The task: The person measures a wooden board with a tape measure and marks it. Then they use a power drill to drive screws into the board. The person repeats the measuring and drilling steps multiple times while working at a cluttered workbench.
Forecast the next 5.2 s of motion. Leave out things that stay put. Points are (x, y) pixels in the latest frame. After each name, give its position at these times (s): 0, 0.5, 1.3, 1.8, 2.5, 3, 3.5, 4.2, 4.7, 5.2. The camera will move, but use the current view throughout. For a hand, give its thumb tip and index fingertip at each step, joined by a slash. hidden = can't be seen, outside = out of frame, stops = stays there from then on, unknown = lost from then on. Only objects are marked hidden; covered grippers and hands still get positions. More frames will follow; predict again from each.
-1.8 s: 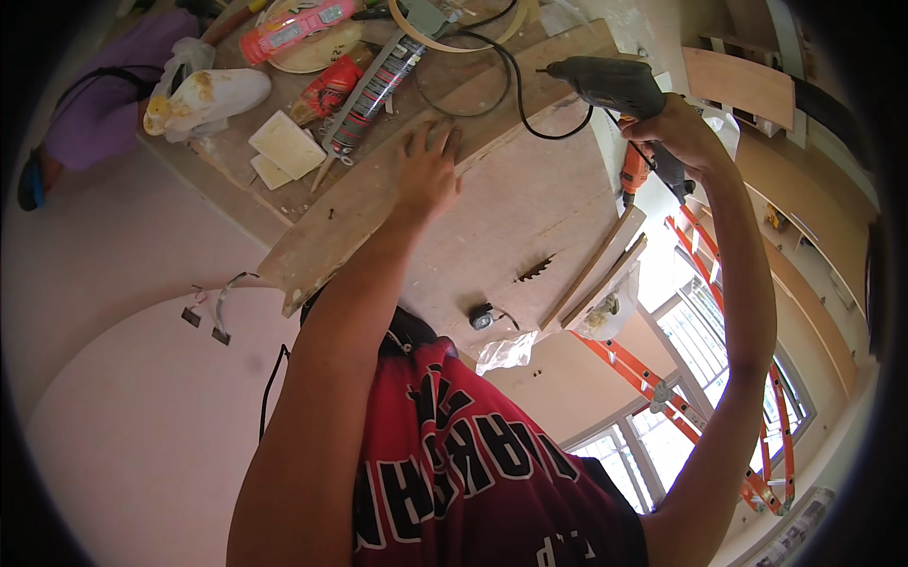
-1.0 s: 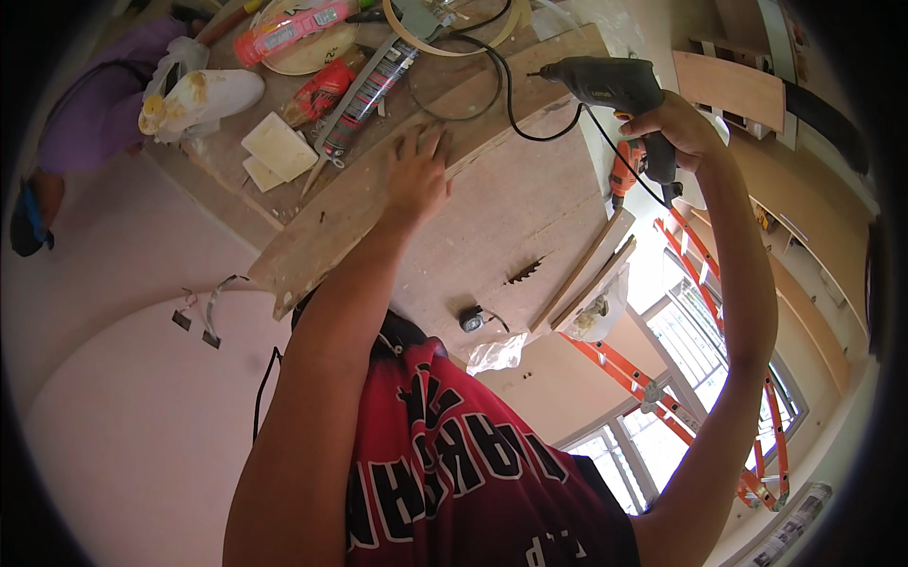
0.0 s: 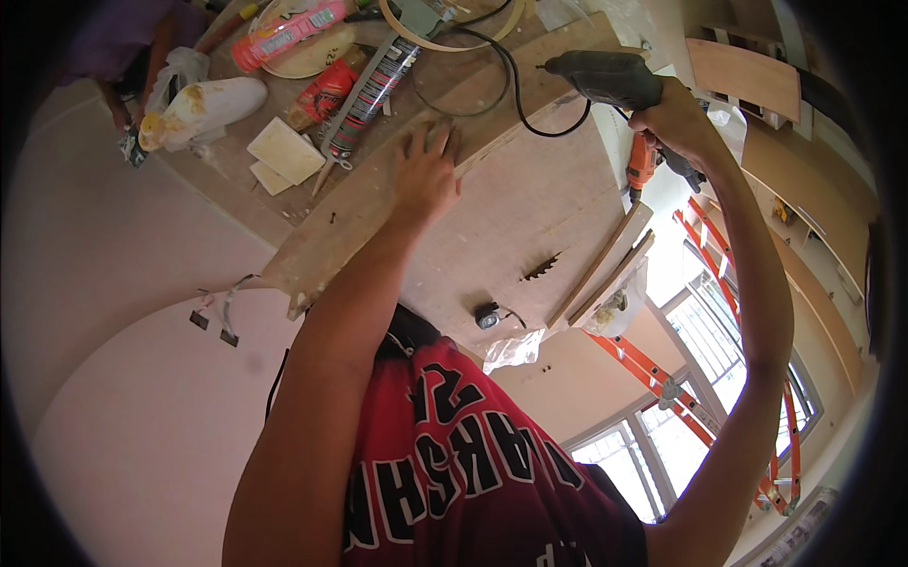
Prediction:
gray corded power drill: (619, 81) (616, 75) (612, 78) (608, 75) (667, 184) (399, 281) (392, 267) (387, 266) (378, 267) (368, 266)
left hand: (454, 172)/(458, 129) (453, 175)/(455, 131) (453, 181)/(455, 132) (456, 177)/(457, 131) (471, 178)/(460, 129) (372, 268)/(311, 220) (379, 252)/(333, 197) (380, 250)/(345, 199) (380, 251)/(347, 202) (392, 247)/(359, 199)
right hand: (638, 120)/(639, 114) (640, 116)/(636, 99) (639, 110)/(633, 86) (638, 107)/(626, 83) (662, 268)/(666, 230) (430, 328)/(418, 278) (422, 310)/(408, 269) (418, 311)/(402, 263) (412, 308)/(391, 261) (403, 297)/(391, 265)

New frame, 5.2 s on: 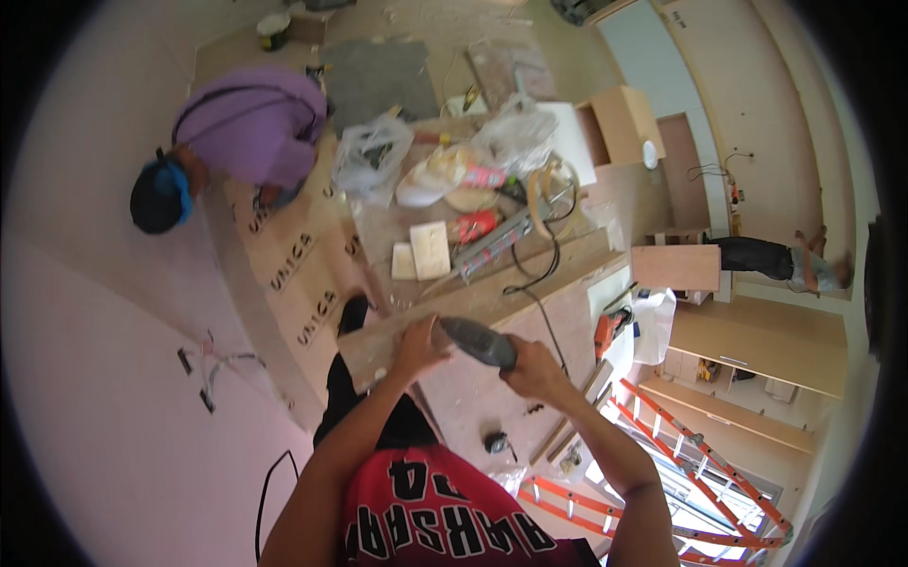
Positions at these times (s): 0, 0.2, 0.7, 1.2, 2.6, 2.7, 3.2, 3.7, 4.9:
gray corded power drill: (482, 343) (482, 338) (479, 340) (478, 340) (479, 333) (478, 335) (476, 339) (472, 336) (465, 334)
left hand: (451, 359)/(435, 314) (450, 355)/(434, 311) (405, 446)/(410, 440) (413, 437)/(410, 433) (409, 326)/(384, 314) (411, 326)/(387, 317) (409, 326)/(387, 318) (410, 330)/(386, 319) (404, 334)/(384, 320)
right hand: (509, 366)/(501, 345) (508, 364)/(501, 344) (504, 368)/(498, 343) (502, 367)/(497, 344) (510, 355)/(499, 331) (510, 358)/(499, 334) (508, 368)/(500, 333) (508, 369)/(500, 333) (502, 362)/(489, 328)

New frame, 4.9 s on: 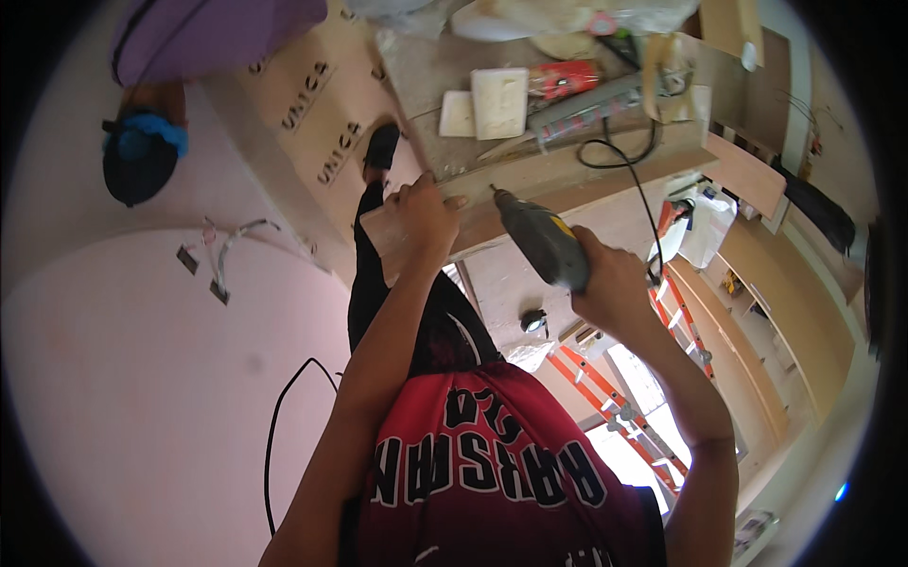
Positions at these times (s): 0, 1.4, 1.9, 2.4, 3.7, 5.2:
gray corded power drill: (546, 244) (559, 192) (559, 192) (559, 192) (615, 149) (620, 147)
left hand: (456, 201)/(431, 181) (457, 325)/(450, 311) (485, 326)/(481, 316) (396, 301)/(402, 296) (624, 192)/(645, 166) (546, 312)/(548, 304)
right hand: (579, 280)/(573, 232) (533, 264)/(543, 244) (453, 366)/(455, 359) (424, 336)/(423, 329) (511, 310)/(538, 313) (548, 327)/(567, 306)

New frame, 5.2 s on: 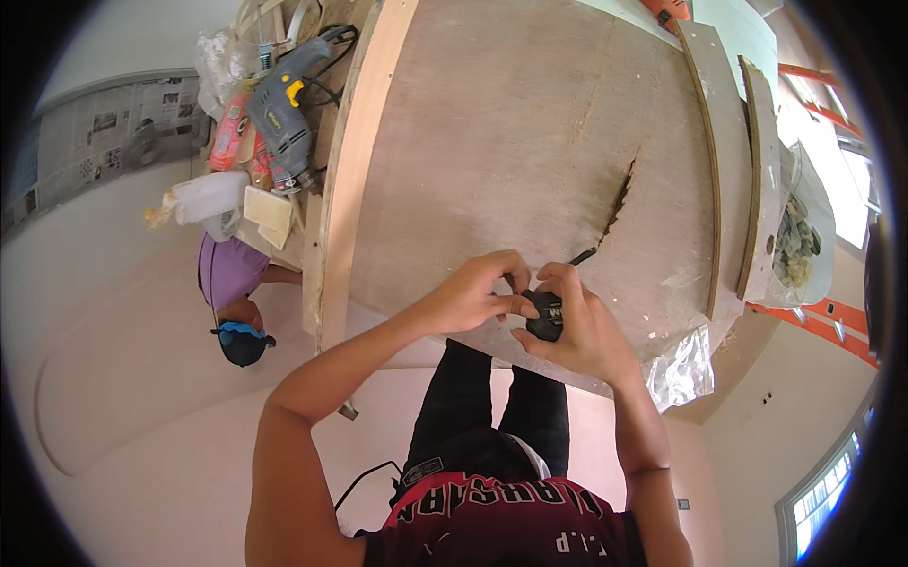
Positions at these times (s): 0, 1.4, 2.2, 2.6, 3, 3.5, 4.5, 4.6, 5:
black tape measure with green blade: (545, 315) (732, 217) (676, 193) (677, 187) (674, 186) (674, 188) (687, 194) (689, 216) (660, 253)
left hand: (527, 310)/(523, 294) (391, 66)/(395, 62) (387, 71)/(394, 67) (383, 69)/(386, 63) (383, 75)/(386, 69) (378, 76)/(389, 71) (375, 77)/(387, 70) (365, 93)/(375, 85) (367, 121)/(377, 113)
right hand: (527, 334)/(547, 275) (727, 233)/(728, 214) (662, 196)/(669, 190) (666, 193)/(674, 191) (666, 191)/(676, 194) (670, 197)/(677, 196) (677, 205)/(686, 203) (677, 217)/(684, 218) (650, 244)/(656, 241)

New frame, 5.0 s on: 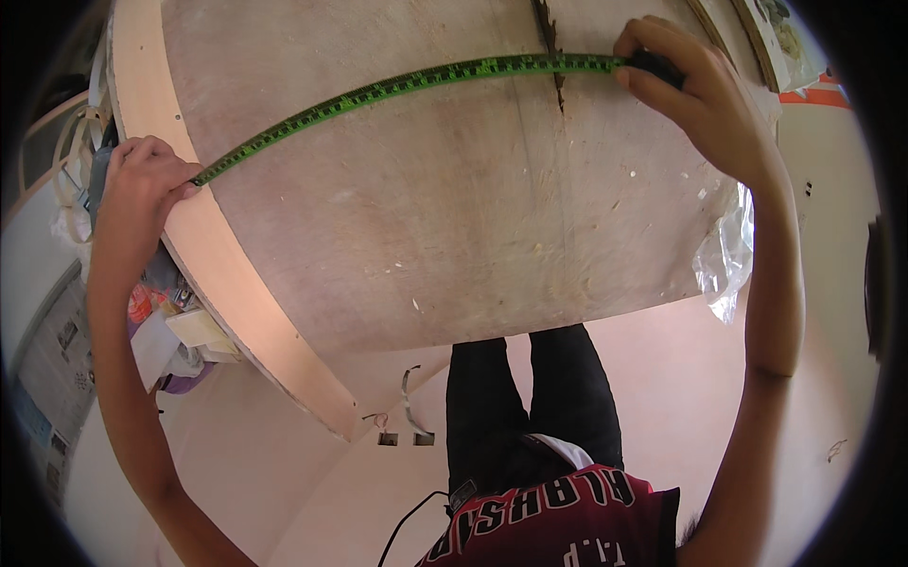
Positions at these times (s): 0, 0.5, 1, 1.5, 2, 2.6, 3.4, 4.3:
black tape measure with green blade: (654, 69) (636, 75) (640, 73) stops

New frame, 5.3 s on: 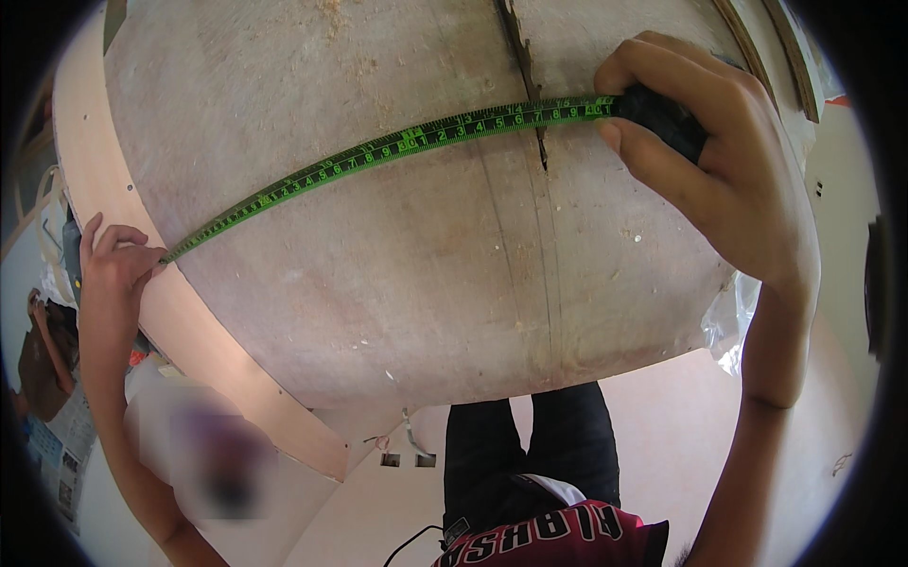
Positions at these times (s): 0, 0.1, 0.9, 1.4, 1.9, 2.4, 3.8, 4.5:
black tape measure with green blade: (660, 122) (654, 120) (656, 128) (707, 297) (648, 225) (691, 302) stops
left hand: (148, 269)/(153, 250) (148, 268)/(153, 249) (158, 258)/(172, 243) (280, 459)/(250, 439) (452, 450)/(450, 432) (418, 452)/(414, 438) (306, 460)/(304, 442) (253, 342)/(214, 341)
right hand: (615, 130)/(622, 96) (614, 131)/(620, 97) (635, 144)/(629, 104) (690, 311)/(714, 266) (620, 243)/(650, 205) (719, 348)/(747, 332) (707, 431)/(713, 415) (778, 322)/(788, 292)

